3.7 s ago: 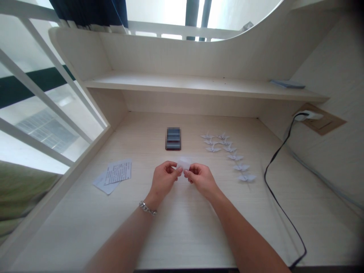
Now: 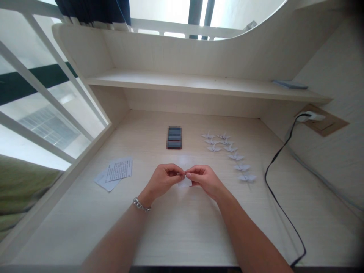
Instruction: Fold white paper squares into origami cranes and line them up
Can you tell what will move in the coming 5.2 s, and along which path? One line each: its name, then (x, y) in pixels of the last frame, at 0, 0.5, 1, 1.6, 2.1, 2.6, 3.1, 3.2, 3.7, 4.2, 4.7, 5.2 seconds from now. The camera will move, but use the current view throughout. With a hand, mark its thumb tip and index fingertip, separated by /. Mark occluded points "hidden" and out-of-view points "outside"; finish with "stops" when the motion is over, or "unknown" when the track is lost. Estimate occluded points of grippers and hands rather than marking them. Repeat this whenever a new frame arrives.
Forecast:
partly folded white origami paper: (185, 180) (185, 179) (183, 176) (183, 176) (182, 174) (182, 174) (182, 174) (182, 176) (182, 177) (182, 178) (182, 177) (181, 173)
left hand: (184, 177)/(185, 175) (183, 174)/(185, 171) (181, 169)/(181, 164) (184, 172)/(182, 166) (181, 167)/(181, 163) (183, 171)/(180, 166) (183, 170)/(181, 165) (183, 170)/(181, 166) (184, 172)/(181, 167) (184, 172)/(181, 167) (182, 171)/(180, 166) (183, 171)/(179, 164)

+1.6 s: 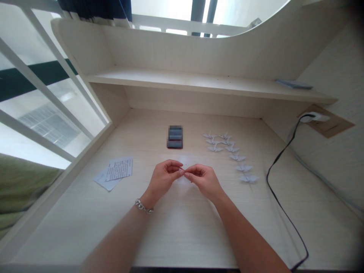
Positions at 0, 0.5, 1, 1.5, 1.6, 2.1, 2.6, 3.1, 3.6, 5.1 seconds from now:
left hand: (185, 172)/(183, 166) (182, 167)/(182, 163) (184, 171)/(181, 166) (185, 170)/(182, 165) (184, 170)/(182, 165) (185, 172)/(182, 167) (185, 173)/(182, 167) (183, 171)/(181, 166) (184, 172)/(180, 164) (181, 168)/(174, 162)

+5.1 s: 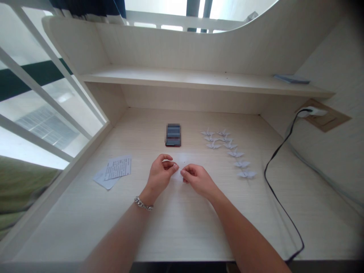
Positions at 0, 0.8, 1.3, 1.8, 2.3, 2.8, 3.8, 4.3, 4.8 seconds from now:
partly folded white origami paper: (177, 171) (179, 169) (180, 170) (182, 171) stops
left hand: (179, 166)/(172, 160) (182, 170)/(177, 163) (179, 166)/(175, 159) (182, 167)/(182, 169) (181, 167)/(180, 169) (181, 165)/(181, 166) (186, 168)/(186, 169) (182, 165)/(184, 167) (187, 174)/(186, 168)
right hand: (183, 172)/(183, 177) (184, 171)/(184, 175) (185, 170)/(184, 173) (186, 170)/(184, 172) (188, 175)/(188, 177) (187, 167)/(186, 169) (188, 167)/(187, 169) (184, 171)/(185, 176) (189, 168)/(188, 168)

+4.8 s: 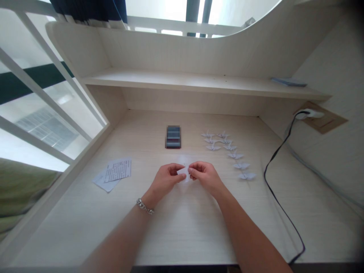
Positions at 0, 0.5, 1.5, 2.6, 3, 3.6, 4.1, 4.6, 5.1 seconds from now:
left hand: (187, 176)/(186, 169) (186, 174)/(183, 165) (186, 173)/(185, 170) (185, 174)/(185, 175) (185, 174)/(187, 173) (185, 174)/(187, 175) (186, 175)/(187, 174) (185, 176)/(187, 173) (182, 169)/(183, 167)

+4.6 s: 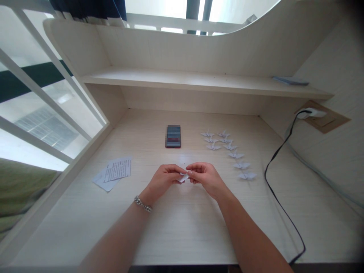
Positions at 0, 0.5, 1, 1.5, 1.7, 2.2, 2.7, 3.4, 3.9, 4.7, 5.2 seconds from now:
partly folded white origami paper: (184, 177) (183, 173) stops
left hand: (185, 176)/(187, 173) (181, 169)/(183, 167) (182, 170)/(183, 164) (184, 171)/(182, 165) (185, 172)/(182, 164) (186, 174)/(183, 166) (184, 173)/(180, 165) (183, 170)/(180, 165) (182, 170)/(178, 164) (184, 171)/(184, 172) (182, 169)/(183, 171)

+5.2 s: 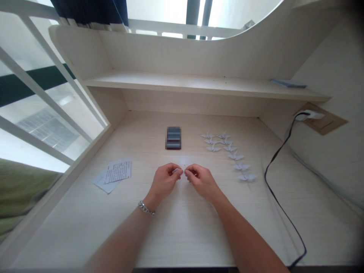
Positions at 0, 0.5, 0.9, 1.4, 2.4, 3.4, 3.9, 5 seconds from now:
partly folded white origami paper: (183, 172) (182, 175) (183, 174) (183, 174) (187, 180) (184, 177) (184, 172) (189, 178)
left hand: (183, 171)/(183, 172) (184, 175)/(185, 176) (181, 172)/(181, 174) (182, 172)/(182, 173) (183, 179)/(186, 182) (185, 174)/(185, 176) (183, 169)/(183, 171) (186, 177)/(187, 180)
right hand: (187, 172)/(185, 175) (188, 177)/(184, 178) (191, 177)/(190, 180) (190, 175)/(187, 178) (191, 177)/(189, 180) (188, 175)/(187, 179) (189, 172)/(187, 173) (196, 176)/(193, 179)

